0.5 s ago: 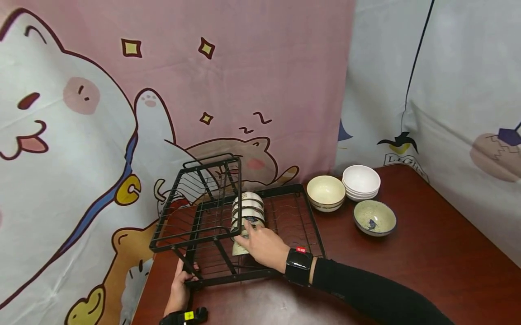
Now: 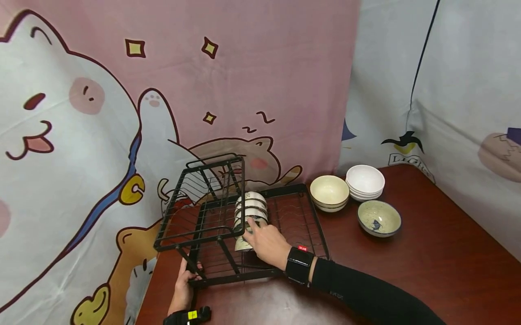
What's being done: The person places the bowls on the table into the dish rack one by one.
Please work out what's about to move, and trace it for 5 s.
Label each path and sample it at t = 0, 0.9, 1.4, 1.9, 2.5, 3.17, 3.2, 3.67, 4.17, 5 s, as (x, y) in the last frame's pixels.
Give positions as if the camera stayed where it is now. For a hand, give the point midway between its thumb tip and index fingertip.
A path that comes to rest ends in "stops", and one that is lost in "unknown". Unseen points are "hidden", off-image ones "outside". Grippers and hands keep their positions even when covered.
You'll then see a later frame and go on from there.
green bowl with blue pattern: (379, 219) (379, 219) (379, 219) (379, 219) (379, 219) (379, 219) (379, 219) (380, 219) (379, 219) (367, 201)
right hand: (247, 238) (250, 240) (252, 240) (272, 221) (359, 185) (393, 199) (391, 200) (388, 210) (389, 210) unknown

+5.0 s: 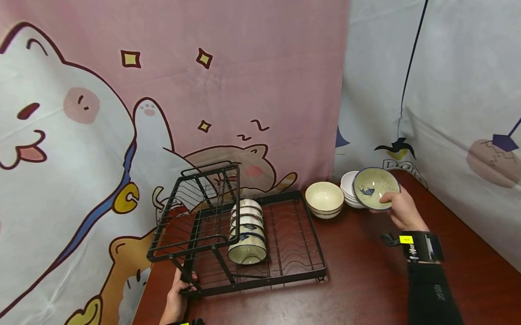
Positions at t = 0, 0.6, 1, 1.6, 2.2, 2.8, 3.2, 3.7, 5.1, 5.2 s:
green bowl with blue pattern: (359, 206) (349, 193) (307, 208) (281, 232) (253, 254) (247, 262) stops

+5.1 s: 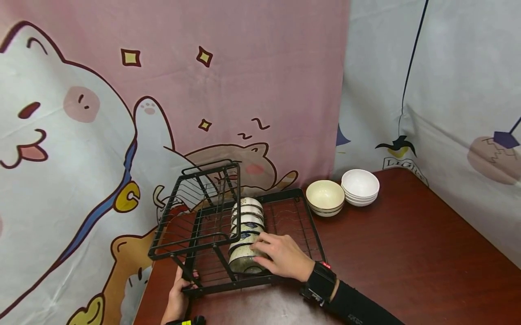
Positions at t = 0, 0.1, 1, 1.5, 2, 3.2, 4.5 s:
cream bowl with brown rim: (325, 196) (325, 196) (325, 196) (323, 196) (324, 195) (331, 163) (278, 195)
right hand: (250, 259) (251, 257) (310, 188) (328, 185) (330, 183) (335, 167) (279, 190)

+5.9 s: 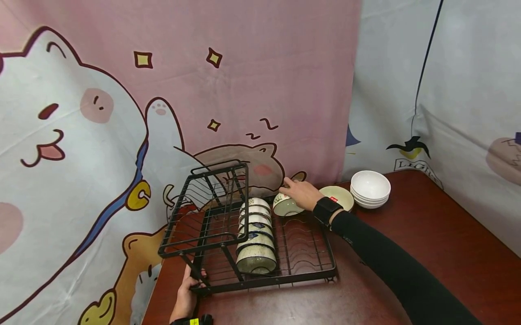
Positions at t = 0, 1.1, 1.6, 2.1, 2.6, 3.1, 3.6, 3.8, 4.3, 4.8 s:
cream bowl with brown rim: (339, 197) (339, 197) (339, 197) (339, 197) (336, 205) (343, 207) (350, 212) (354, 215) (366, 196) (373, 175)
right hand: (286, 195) (288, 194) (297, 191) (333, 186) (338, 193) (336, 193) (336, 194) (337, 197) (348, 178) (360, 170)

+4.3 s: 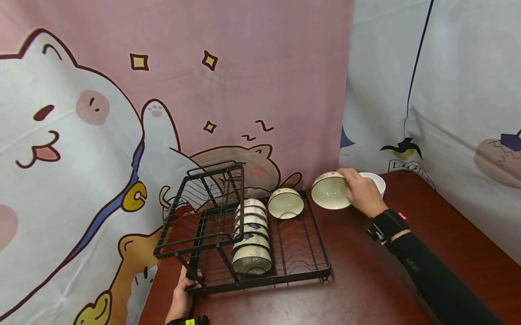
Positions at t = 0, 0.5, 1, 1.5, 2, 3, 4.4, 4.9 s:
cream bowl with brown rim: (332, 190) (351, 171) (311, 184) (282, 201) (281, 211) stops
right hand: (343, 179) (354, 170) (324, 176) (287, 195) (283, 205) (285, 204) stops

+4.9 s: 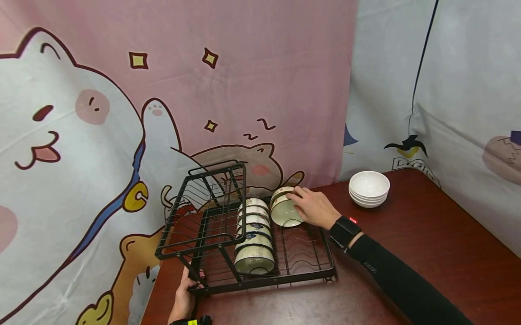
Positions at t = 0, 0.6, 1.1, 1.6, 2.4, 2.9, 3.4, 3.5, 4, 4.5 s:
white bowl: (370, 184) (370, 184) (363, 185) (359, 188) (339, 179) (345, 174) (314, 194) (308, 202) (295, 211) (290, 219)
stack of white bowls: (369, 200) (369, 200) (363, 200) (359, 204) (337, 206) stops
right hand: (290, 202) (305, 191) (366, 171) (373, 183) (353, 172) (348, 176) (321, 187) (315, 194) (302, 206) (294, 213)

